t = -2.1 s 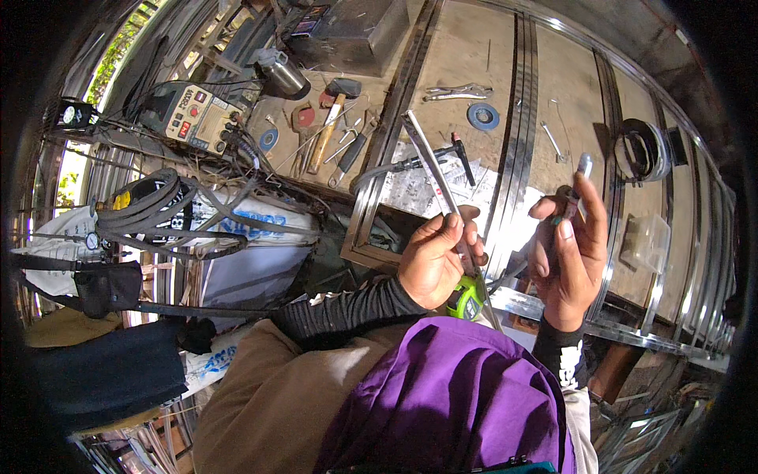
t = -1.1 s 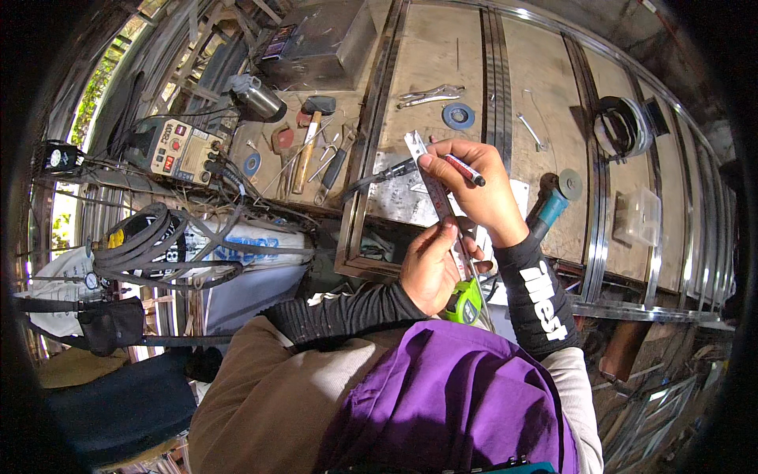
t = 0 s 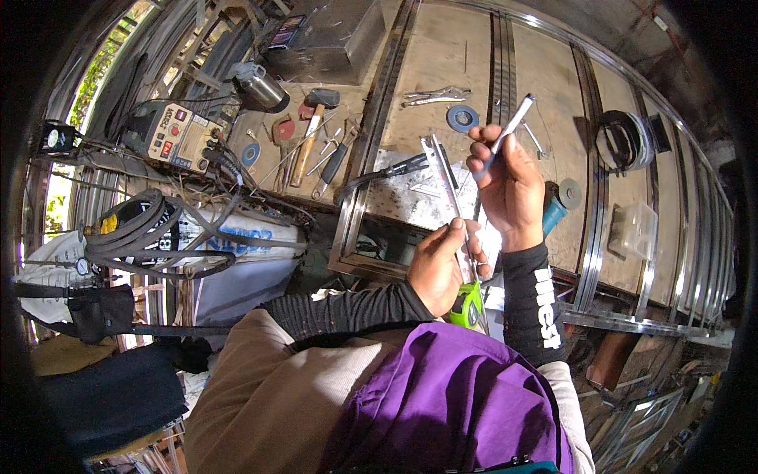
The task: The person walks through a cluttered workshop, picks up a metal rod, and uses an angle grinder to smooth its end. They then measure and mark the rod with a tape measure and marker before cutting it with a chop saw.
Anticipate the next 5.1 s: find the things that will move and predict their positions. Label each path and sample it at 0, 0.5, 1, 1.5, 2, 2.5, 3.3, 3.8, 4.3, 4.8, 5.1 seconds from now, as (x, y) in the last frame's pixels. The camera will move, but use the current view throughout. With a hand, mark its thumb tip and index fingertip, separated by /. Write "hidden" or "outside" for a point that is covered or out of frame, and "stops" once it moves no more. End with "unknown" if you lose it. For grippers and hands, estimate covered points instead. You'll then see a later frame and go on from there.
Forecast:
white and red marker pen: (506, 134) (508, 123) (505, 128) (495, 160) (494, 158) (493, 156) (500, 161) stops
right hand: (517, 133)/(490, 129) (513, 131)/(495, 125) (482, 140)/(477, 136) (460, 154)/(461, 152) (457, 153)/(458, 151) (455, 152)/(456, 152) (466, 155)/(466, 155) stops

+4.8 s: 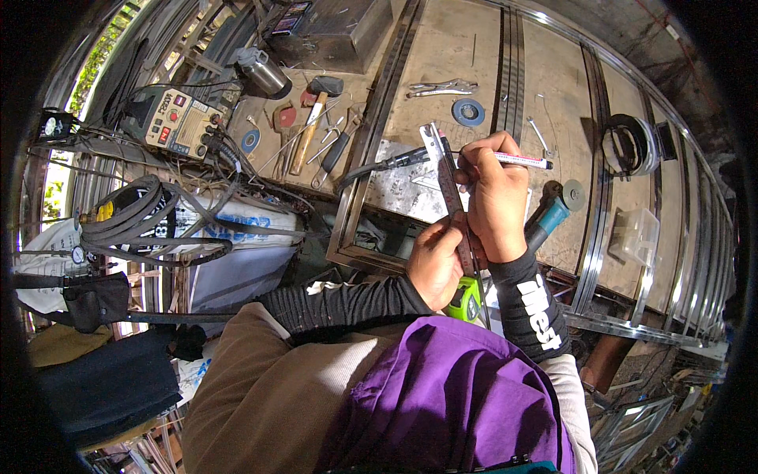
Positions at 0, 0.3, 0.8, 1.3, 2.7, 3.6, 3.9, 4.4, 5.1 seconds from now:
white and red marker pen: (509, 159) (509, 159) (507, 160) (505, 160) (507, 159) (531, 229) (532, 222) (527, 227) (497, 288)
left hand: (460, 224)/(474, 216) (459, 223)/(473, 216) (458, 227)/(473, 219) (455, 228)/(469, 221) (459, 227)/(472, 218) (457, 219)/(477, 232) (454, 215)/(476, 227) (452, 214)/(475, 224) (434, 207)/(458, 215)
right hand: (474, 150)/(475, 153) (475, 151)/(475, 153) (473, 151)/(473, 152) (471, 151)/(471, 153) (474, 150)/(473, 153) (512, 209)/(514, 210) (513, 202)/(515, 203) (507, 209)/(507, 204) (469, 288)/(470, 283)

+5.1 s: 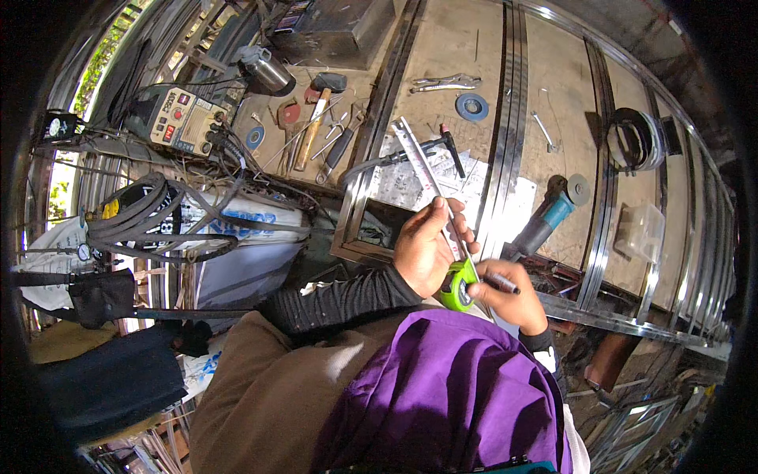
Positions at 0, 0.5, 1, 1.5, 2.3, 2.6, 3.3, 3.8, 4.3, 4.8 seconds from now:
green tape measure: (459, 286) (419, 270) (361, 184) (327, 134) stops
thin metal rod: (463, 246) (475, 245) (462, 132) (301, 121) (286, 143) (287, 140) (296, 158) (293, 162) (382, 181) (518, 306)
white and red marker pen: (499, 282) (507, 275) (468, 210) (346, 192) (342, 143) (330, 146) (329, 183) (367, 116) hidden hidden
left hand: (435, 200)/(459, 208) (403, 220)/(431, 231) (343, 151)/(328, 121) (306, 119)/(325, 121) (304, 162)/(305, 155) (307, 163)/(307, 155) (308, 182)/(303, 176) (289, 169)/(297, 171) (376, 187)/(382, 191) (507, 306)/(504, 309)
right hand: (471, 282)/(472, 277) (488, 262)/(490, 274) (453, 188)/(454, 195) (345, 172)/(350, 177) (358, 124)/(330, 144) (339, 125)/(316, 148) (328, 174)/(323, 181) (378, 133)/(398, 130) (435, 311)/(439, 308) (446, 372)/(450, 373)

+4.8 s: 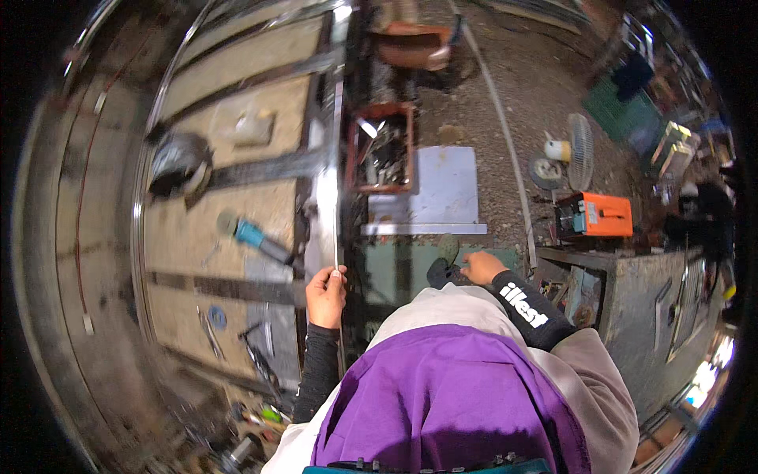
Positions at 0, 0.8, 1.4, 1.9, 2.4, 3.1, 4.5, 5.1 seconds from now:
thin metal rod: (336, 255) (440, 64) (489, 18) (446, 39) outside hidden hidden (684, 65)
left hand: (338, 271)/(345, 268) (443, 68)/(444, 72) (485, 18)/(486, 21) (452, 41)/(447, 43) outside outside (628, 8)/(626, 6) (684, 63)/(682, 63)
right hand: (461, 270)/(464, 260) (507, 205)/(512, 214) (529, 146)/(531, 154) (588, 36)/(586, 39) (593, 26)/(593, 29) outside (666, 32)/(666, 36) (690, 68)/(691, 73)

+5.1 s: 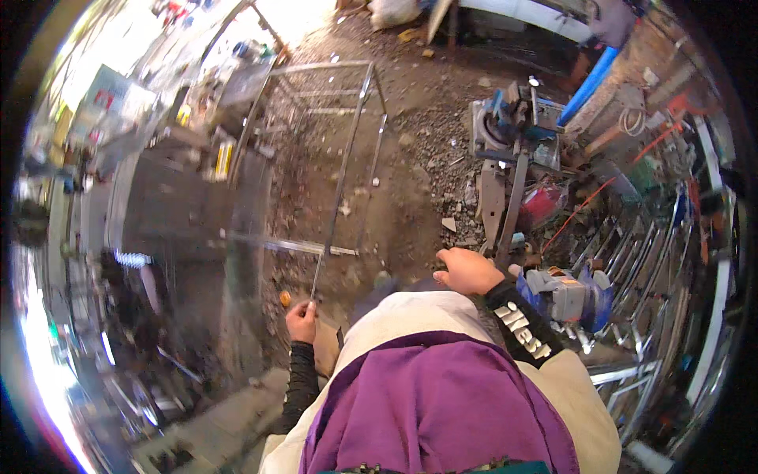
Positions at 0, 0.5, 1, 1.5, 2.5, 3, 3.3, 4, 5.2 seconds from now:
thin metal rod: (311, 299) (376, 80) (481, 63) (519, 87) (512, 89) (509, 89) (512, 84) (510, 84) (519, 80)
steel vise handle: (518, 124) (518, 124) (525, 140) (536, 157) (559, 125) (557, 120) (556, 119) (546, 111) (517, 103)
left hand: (312, 304)/(313, 304) (380, 88)/(382, 86) (485, 74)/(486, 75) (520, 99)/(520, 100) (513, 95)/(517, 97) (510, 95)/(513, 98) (514, 94)/(516, 97) (512, 96)/(514, 99) (521, 91)/(525, 96)
right hand: (438, 277)/(442, 260) (507, 163)/(516, 165) (522, 148)/(532, 156) (562, 159)/(555, 164) (601, 134)/(594, 140) (603, 122)/(595, 129) (602, 114)/(597, 121) (586, 91)/(585, 99) (518, 54)/(520, 59)

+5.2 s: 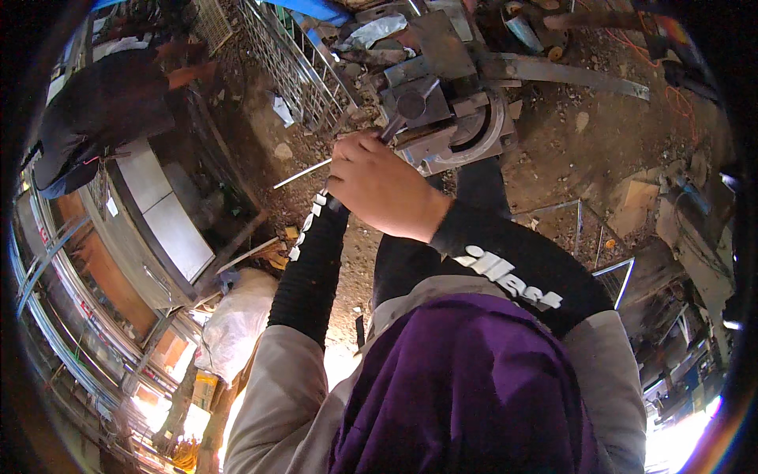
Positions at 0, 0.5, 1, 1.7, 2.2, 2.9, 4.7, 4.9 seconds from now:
thin metal rod: (353, 149) (353, 152) (355, 150) (351, 148) (346, 195) (346, 268) stops
steel vise handle: (388, 133) (463, 115) (452, 69) (448, 68) (465, 97) (418, 81) (396, 96) (398, 84)
left hand: (378, 140)/(379, 130) (382, 140)/(384, 133) (388, 137)/(385, 130) (377, 138)/(378, 130) (346, 195)/(352, 193) (349, 264)/(352, 261) stops
right hand: (347, 196)/(353, 187) (518, 141)/(515, 117) (501, 32)/(473, 20) (497, 41)/(480, 30) (515, 105)/(499, 80) (432, 90)/(406, 61) (387, 101)/(378, 104) (361, 64)/(359, 45)

